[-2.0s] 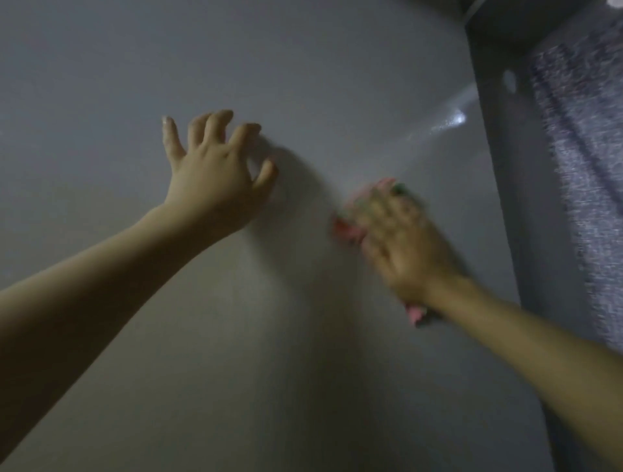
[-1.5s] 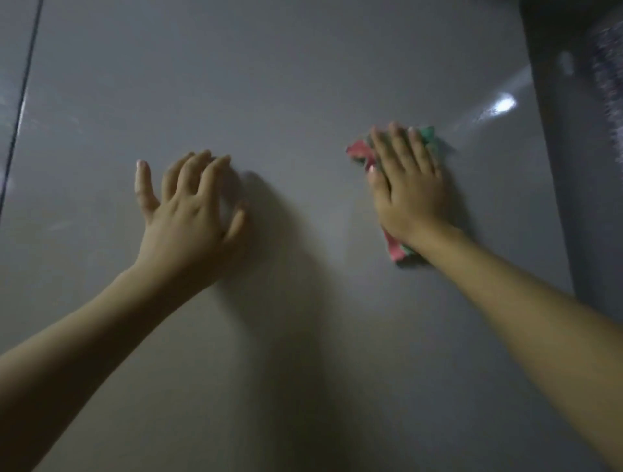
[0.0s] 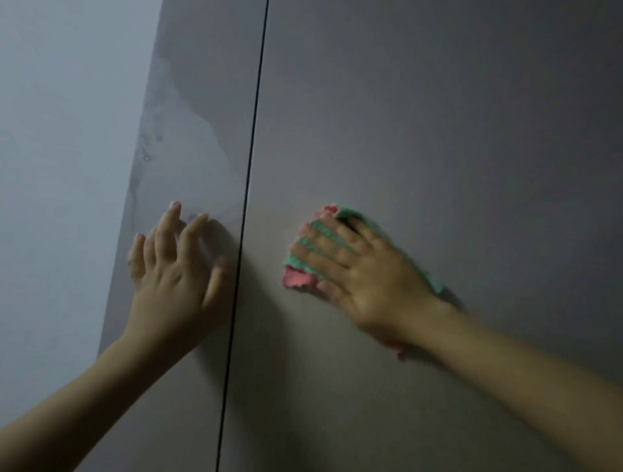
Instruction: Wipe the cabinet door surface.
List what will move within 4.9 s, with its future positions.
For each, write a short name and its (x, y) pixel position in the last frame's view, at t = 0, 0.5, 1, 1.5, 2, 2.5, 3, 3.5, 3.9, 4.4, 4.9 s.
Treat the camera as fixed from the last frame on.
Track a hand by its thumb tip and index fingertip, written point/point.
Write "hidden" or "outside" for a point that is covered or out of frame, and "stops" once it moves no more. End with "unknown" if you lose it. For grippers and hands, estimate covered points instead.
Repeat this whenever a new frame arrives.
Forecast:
pink and green cleaning cloth: (355, 271) (320, 263) (270, 211) (222, 211) (244, 261) (215, 283) (196, 339) (201, 390) (194, 435) outside outside
left hand: (224, 260)/(207, 218) (158, 278)/(148, 229) (115, 270)/(142, 267) (98, 322)/(131, 316) (91, 328)/(146, 339) (88, 329)/(143, 351) (99, 327)/(144, 351) (94, 328)/(145, 342) (94, 327)/(142, 343) (95, 379)/(136, 382) (88, 424)/(138, 437)
right hand: (315, 275)/(297, 239) (283, 262)/(269, 226) (235, 207)/(230, 169) (185, 209)/(179, 169) (209, 251)/(215, 207) (175, 270)/(190, 226) (160, 335)/(161, 289) (162, 397)/(149, 355) (148, 447)/(145, 397) outside outside

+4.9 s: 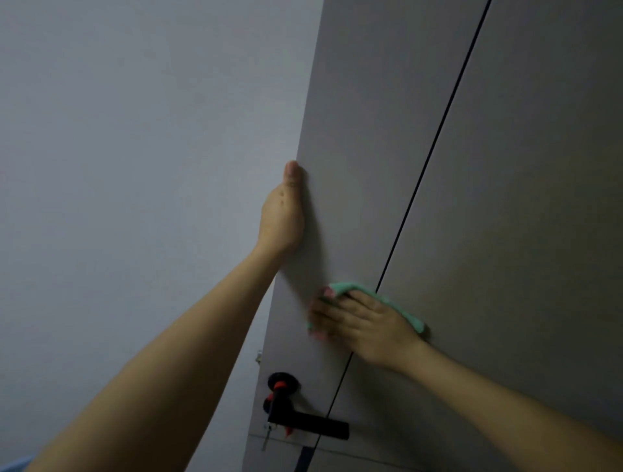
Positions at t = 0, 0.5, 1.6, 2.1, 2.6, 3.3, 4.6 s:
pink and green cleaning cloth: (362, 316) (358, 326) (412, 279) (470, 250) outside (596, 163) outside
left hand: (285, 167)/(314, 190) (285, 165)/(315, 192) (281, 166)/(303, 185) (289, 167)/(294, 194) (470, 173)/(421, 135) (482, 142)/(430, 111) outside
right hand: (336, 317)/(316, 300) (334, 327)/(312, 310) (389, 277)/(380, 245) (439, 247)/(427, 213) outside (567, 161)/(583, 108) outside

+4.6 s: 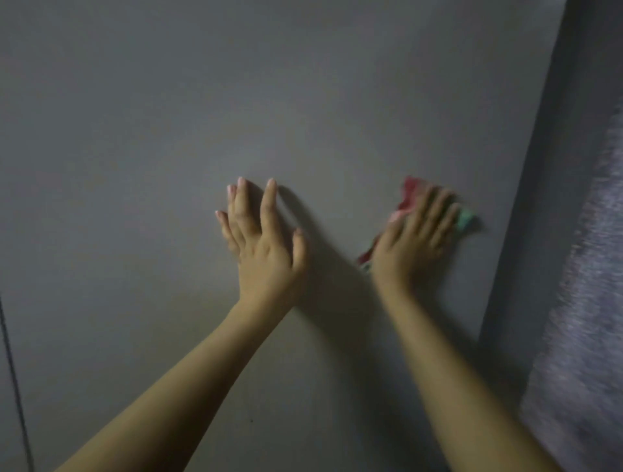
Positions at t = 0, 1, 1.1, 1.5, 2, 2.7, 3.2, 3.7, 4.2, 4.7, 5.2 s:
pink and green cleaning cloth: (414, 224) (381, 316) (405, 310) (349, 321) (323, 332) (191, 314) (169, 347) (185, 366) (221, 364) (337, 359) (442, 359)
left hand: (298, 225)/(269, 179) (293, 258)/(267, 214) (273, 269)/(245, 224) (220, 291)/(184, 248) (149, 302)/(122, 266) (107, 323)/(98, 273) (76, 333)/(60, 283) (77, 352)/(51, 301) (124, 360)/(88, 315) (243, 363)/(219, 318) (269, 357)/(237, 317)
right hand: (401, 213)/(431, 194) (361, 309)/(369, 280) (390, 298)/(399, 270) (332, 318)/(334, 284) (302, 326)/(310, 293) (159, 311)/(174, 274) (140, 350)/(132, 314) (168, 367)/(165, 336) (205, 364)/(211, 331) (324, 351)/(341, 323) (427, 348)/(456, 339)

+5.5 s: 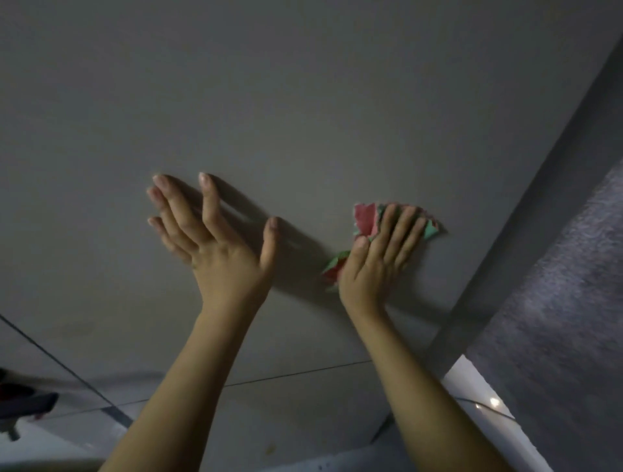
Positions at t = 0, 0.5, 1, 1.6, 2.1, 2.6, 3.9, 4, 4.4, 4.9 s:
pink and green cleaning cloth: (380, 238) (432, 245) (439, 243) (332, 266) (275, 292) (183, 277) (134, 361) (123, 354) (147, 376) (212, 348)
left hand: (272, 210)/(200, 174) (276, 210)/(198, 174) (268, 217)/(199, 175) (244, 243)/(203, 194) (196, 298)/(156, 247) (123, 335)/(76, 299) outside outside outside outside
right hand: (365, 236)/(388, 209) (428, 236)/(453, 220) (438, 229)/(462, 217) (313, 258)/(337, 224) (258, 289)/(250, 261) (155, 289)/(128, 256) (104, 376)/(83, 354) (87, 368)/(60, 347) (121, 386)/(94, 380) (183, 355)/(173, 320)

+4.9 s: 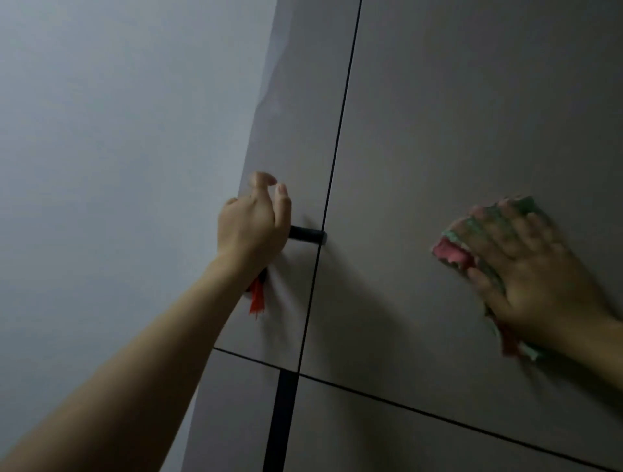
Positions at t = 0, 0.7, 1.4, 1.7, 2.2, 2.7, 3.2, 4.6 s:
pink and green cleaning cloth: (506, 268) (478, 273) outside outside outside outside outside (427, 441)
left hand: (280, 183)/(271, 176) (417, 249)/(396, 217) (584, 250)/(540, 195) outside outside outside (572, 427)/(522, 342) outside/(237, 447)
right hand: (463, 263)/(455, 222) (447, 265)/(450, 225) outside outside outside outside outside (405, 437)/(379, 395)

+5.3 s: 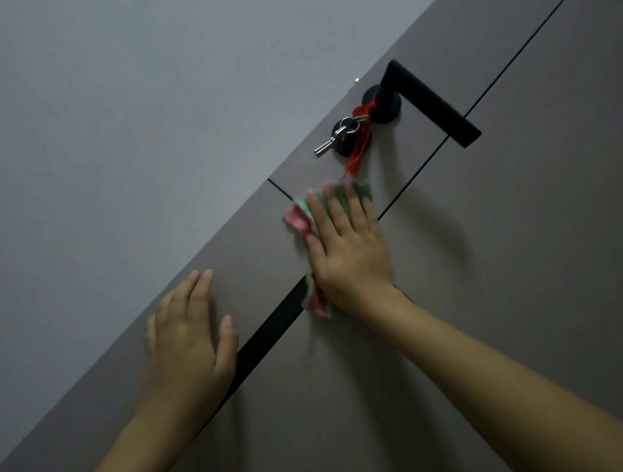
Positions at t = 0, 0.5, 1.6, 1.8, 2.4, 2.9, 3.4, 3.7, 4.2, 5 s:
pink and green cleaning cloth: (336, 241) (343, 333) (313, 466) (276, 402) (404, 416) outside outside outside outside outside
left hand: (226, 316)/(206, 274) (204, 374)/(188, 323) (177, 442)/(165, 376) (168, 448)/(153, 385) (311, 469)/(293, 395) outside/(361, 443) outside outside outside outside
right hand: (306, 231)/(311, 188) (318, 328)/(319, 285) (291, 467)/(281, 420) (249, 399)/(258, 353) (378, 405)/(393, 361) outside/(466, 438) outside outside outside outside

